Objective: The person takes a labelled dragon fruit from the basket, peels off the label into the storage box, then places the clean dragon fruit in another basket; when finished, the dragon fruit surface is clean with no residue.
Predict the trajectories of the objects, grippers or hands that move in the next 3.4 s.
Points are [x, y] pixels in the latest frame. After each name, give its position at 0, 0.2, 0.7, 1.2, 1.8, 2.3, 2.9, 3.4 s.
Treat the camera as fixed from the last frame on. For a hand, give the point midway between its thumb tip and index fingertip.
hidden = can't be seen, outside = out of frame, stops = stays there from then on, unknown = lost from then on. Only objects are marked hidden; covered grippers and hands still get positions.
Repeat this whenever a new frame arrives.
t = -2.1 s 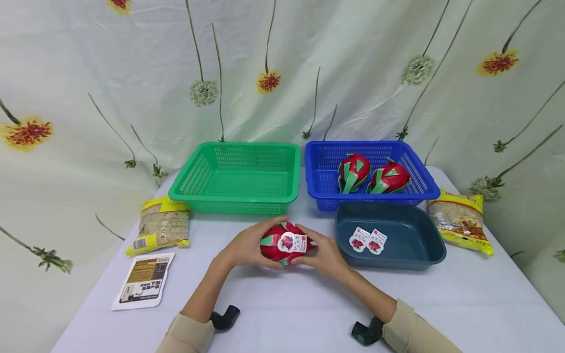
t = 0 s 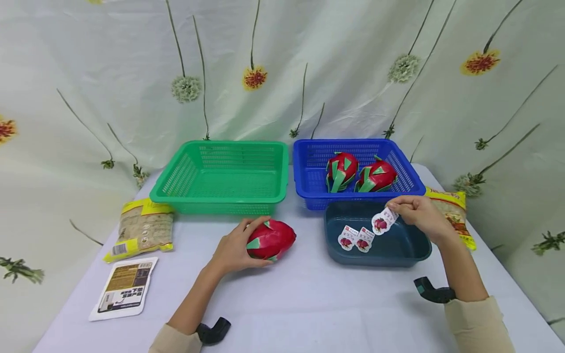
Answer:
red dragon fruit with green scales: [271, 240] [270, 240] [271, 242] [271, 242] [285, 228] [364, 153] [371, 175] [360, 176]
white dragon fruit sticker label: [383, 221] [386, 236] [378, 236] stops
left hand: [260, 239] [260, 240] [261, 241] [261, 241] [275, 225] [349, 153] [351, 172] [343, 173]
right hand: [374, 205] [373, 221] [363, 233] [364, 231] [375, 216] [398, 176] [396, 183] [396, 183]

